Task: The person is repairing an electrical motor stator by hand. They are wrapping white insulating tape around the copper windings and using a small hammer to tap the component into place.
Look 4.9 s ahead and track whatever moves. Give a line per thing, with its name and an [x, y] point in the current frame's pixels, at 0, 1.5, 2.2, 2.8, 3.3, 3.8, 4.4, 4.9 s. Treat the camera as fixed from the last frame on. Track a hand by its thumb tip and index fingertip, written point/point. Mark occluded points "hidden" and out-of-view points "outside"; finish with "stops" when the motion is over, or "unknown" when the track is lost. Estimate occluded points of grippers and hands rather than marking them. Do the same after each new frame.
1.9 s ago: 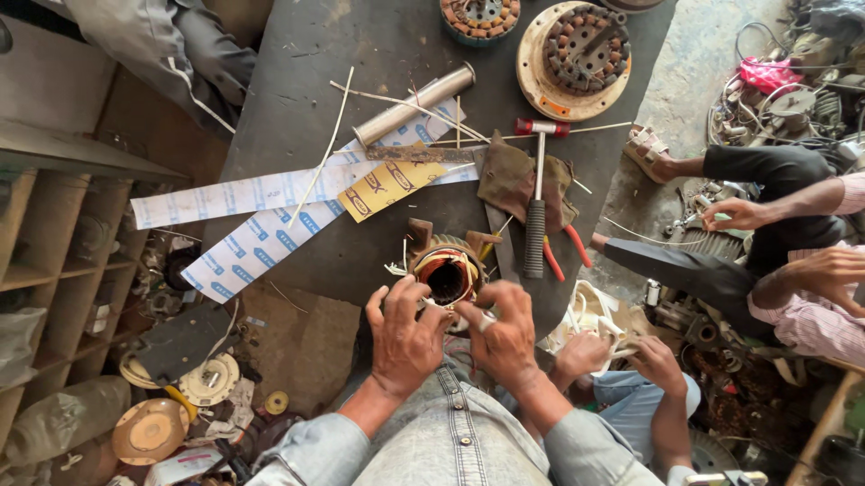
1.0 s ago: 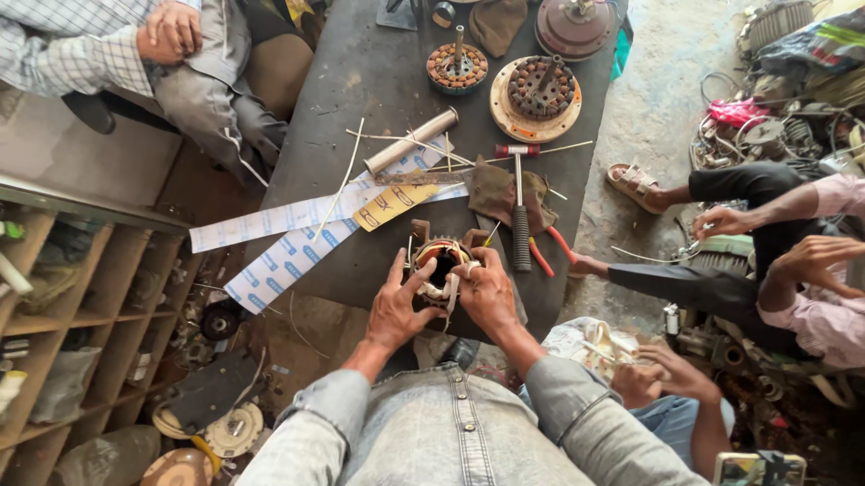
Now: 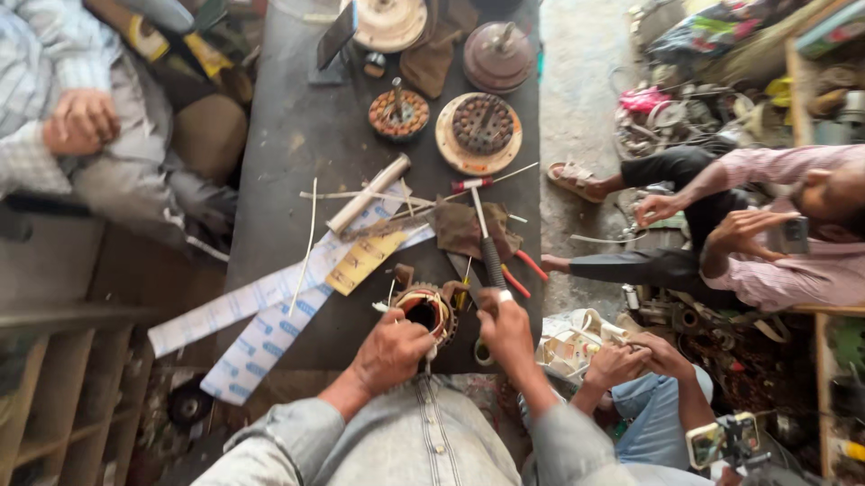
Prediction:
small red-headed hammer: [484, 232] [484, 232] [484, 232] [485, 232] [499, 226] [467, 374] [477, 342] [465, 350]
white insulating tape strip: [430, 351] [439, 337] [444, 325] [422, 373] [418, 364] [422, 358] [428, 363] [426, 369]
yellow-handled screwdriver: [462, 290] [441, 358] [455, 313] [468, 276] [442, 268] stops
left hand: [422, 347]/[430, 346] [438, 334]/[447, 326] [433, 337]/[443, 325] [420, 379]/[425, 370] [419, 389]/[424, 376] [421, 385]/[428, 375] [424, 383]/[430, 374] [429, 395]/[432, 380]
right hand: [476, 308]/[475, 290] [431, 358]/[436, 347] [430, 338]/[435, 328] [472, 283]/[476, 266] [496, 248]/[499, 213] [487, 406]/[469, 372] [492, 371]/[477, 342] [487, 383]/[469, 351]

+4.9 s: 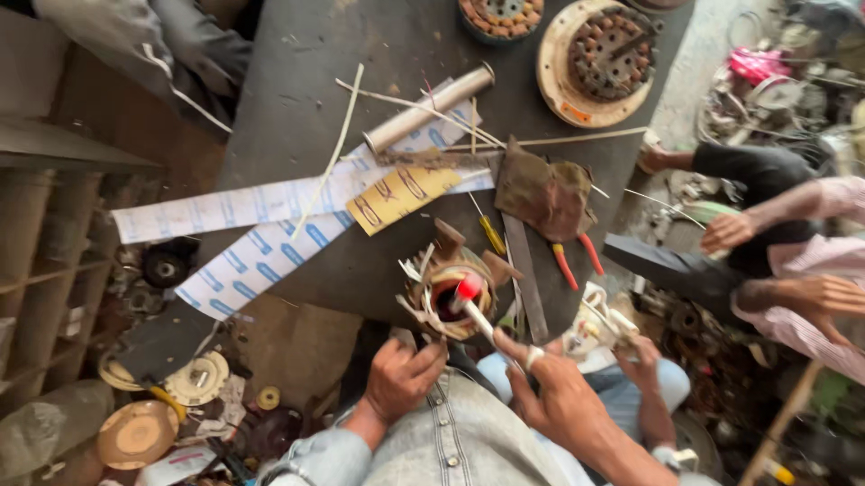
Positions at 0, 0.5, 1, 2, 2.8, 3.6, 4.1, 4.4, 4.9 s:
small red-headed hammer: [489, 333] [486, 339] [487, 336] [460, 331] [540, 260] stops
white insulating tape strip: [438, 337] [435, 341] [436, 340] [431, 327] [444, 343] [442, 340] [467, 354] [470, 353] [475, 348]
left hand: [434, 367]/[443, 353] [430, 371]/[440, 354] [427, 368]/[439, 352] [424, 349]/[434, 343] [448, 378]/[455, 373] [460, 260]/[434, 224] [465, 320]/[465, 304] [469, 319]/[467, 306] [473, 321]/[468, 302]
right hand: [505, 378]/[494, 336] [499, 381]/[492, 339] [493, 376]/[494, 336] [464, 367]/[470, 333] [452, 363]/[445, 342] [471, 341]/[452, 338] [483, 361]/[476, 357] [477, 348]/[474, 342] [479, 344]/[472, 332]

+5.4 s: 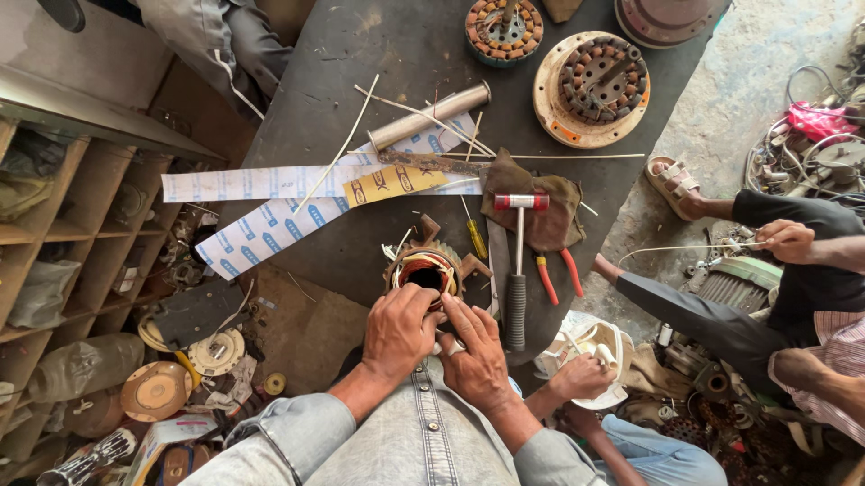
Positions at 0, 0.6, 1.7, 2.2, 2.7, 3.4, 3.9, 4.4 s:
white insulating tape strip: [439, 342] [441, 310] [451, 287] [436, 322] [441, 309] [422, 346] [403, 346] [403, 358]
left hand: [440, 311]/[435, 296] [426, 329]/[434, 307] [443, 266]/[454, 276] [417, 329]/[425, 304] [417, 315]/[425, 313] [416, 341]/[419, 324] [416, 341]/[406, 338] [405, 362]/[408, 354]
right hand: [443, 348]/[439, 333] [445, 344]/[443, 335] [441, 334]/[442, 324] [453, 334]/[451, 330] [455, 293]/[451, 284] [427, 368]/[425, 357] [404, 376]/[399, 365] [400, 340]/[412, 325]

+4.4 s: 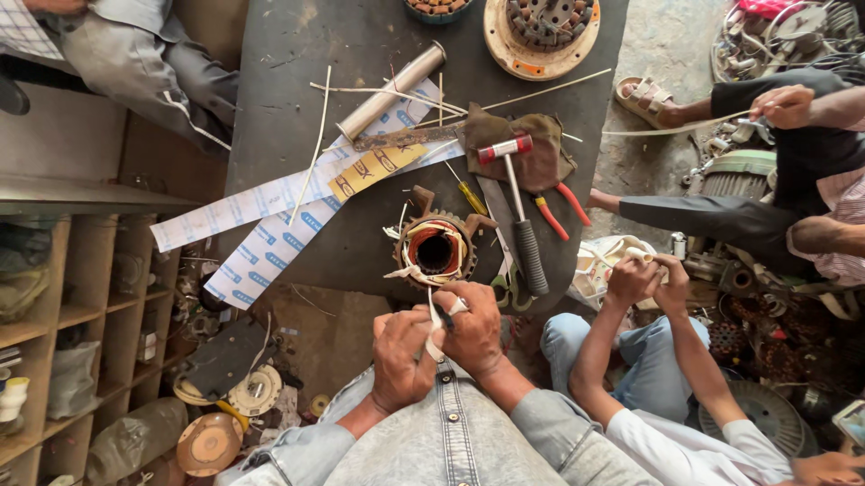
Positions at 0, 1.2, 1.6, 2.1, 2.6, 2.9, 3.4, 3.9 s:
white insulating tape strip: [435, 331] [428, 300] [458, 306] [447, 279] [447, 287] [446, 291] [460, 303] [524, 368]
motor stator with copper windings: [435, 251] [435, 251] [436, 250] [435, 248] [436, 242] [435, 244] [436, 237] [426, 230]
left hand: [438, 333]/[439, 325] [419, 304]/[425, 294] [433, 299]/[438, 289] [430, 283]/[437, 279] [443, 265]/[438, 264] [441, 286]/[441, 273] [437, 259]/[445, 255] [421, 252]/[432, 252]
right hand: [427, 316]/[435, 298] [433, 323]/[429, 315] [463, 300]/[457, 304] [450, 260]/[449, 250] [453, 278]/[452, 270] [452, 278]/[452, 273] [454, 346]/[463, 347] outside

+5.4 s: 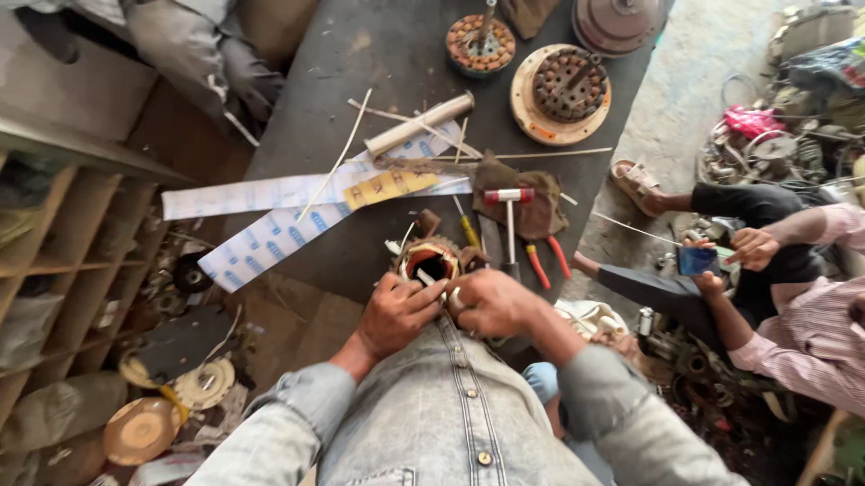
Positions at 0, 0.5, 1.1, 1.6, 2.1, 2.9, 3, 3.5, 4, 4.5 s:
white insulating tape strip: [431, 282] [445, 300] [441, 328] [476, 322] [478, 302] [429, 322] [431, 325] [431, 328] [429, 334] [423, 324]
left hand: [430, 309]/[437, 303] [437, 317]/[443, 304] [430, 334]/[439, 322] [424, 339]/[435, 327] [430, 338]/[434, 331] [423, 351]/[429, 345] [423, 352]/[430, 346] [423, 353]/[429, 350] [421, 358]/[427, 341] [415, 353]/[421, 342]
right hand: [465, 318]/[472, 312] [454, 315]/[458, 311] [454, 332]/[447, 322] [484, 353]/[474, 331] [478, 326]/[468, 305] [453, 313]/[451, 296] [456, 314]/[456, 297] [449, 315]/[448, 299] [451, 301]/[441, 293] [437, 291]/[438, 288]

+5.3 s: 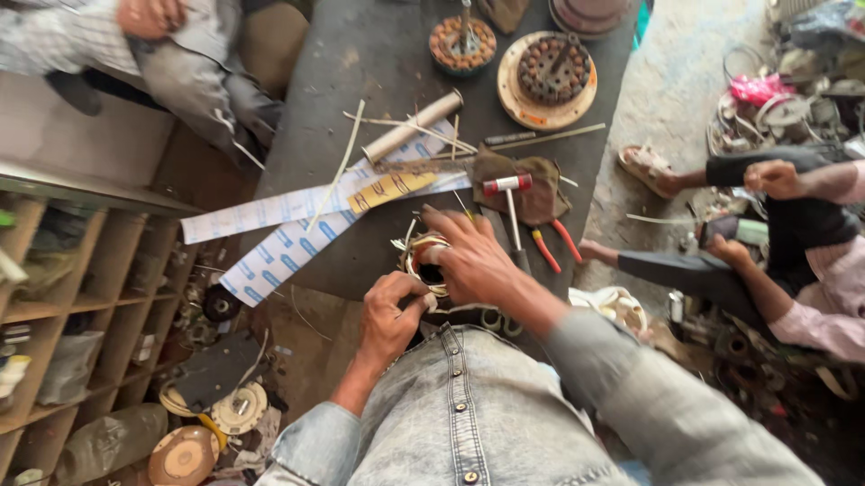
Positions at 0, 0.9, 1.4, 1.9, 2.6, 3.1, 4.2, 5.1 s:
white insulating tape strip: [428, 300] [463, 282] [445, 325] [478, 306] [458, 315] [458, 318] [455, 314] [465, 331]
motor stator with copper windings: [432, 263] [454, 264] [449, 263] [440, 262] [438, 263] [440, 262] [437, 266] [443, 271]
left hand: [426, 299]/[423, 294] [453, 261]/[455, 259] [453, 265]/[450, 262] [448, 278]/[444, 273] [438, 299]/[434, 294] [424, 305]/[436, 292] [425, 300]/[439, 290] [490, 257]/[462, 221]
right hand: [442, 282]/[425, 265] [441, 315]/[441, 313] [470, 385]/[466, 371] [506, 299]/[511, 274] [450, 296]/[451, 288] [438, 277]/[441, 269] [467, 325]/[467, 324] [483, 337]/[481, 344]

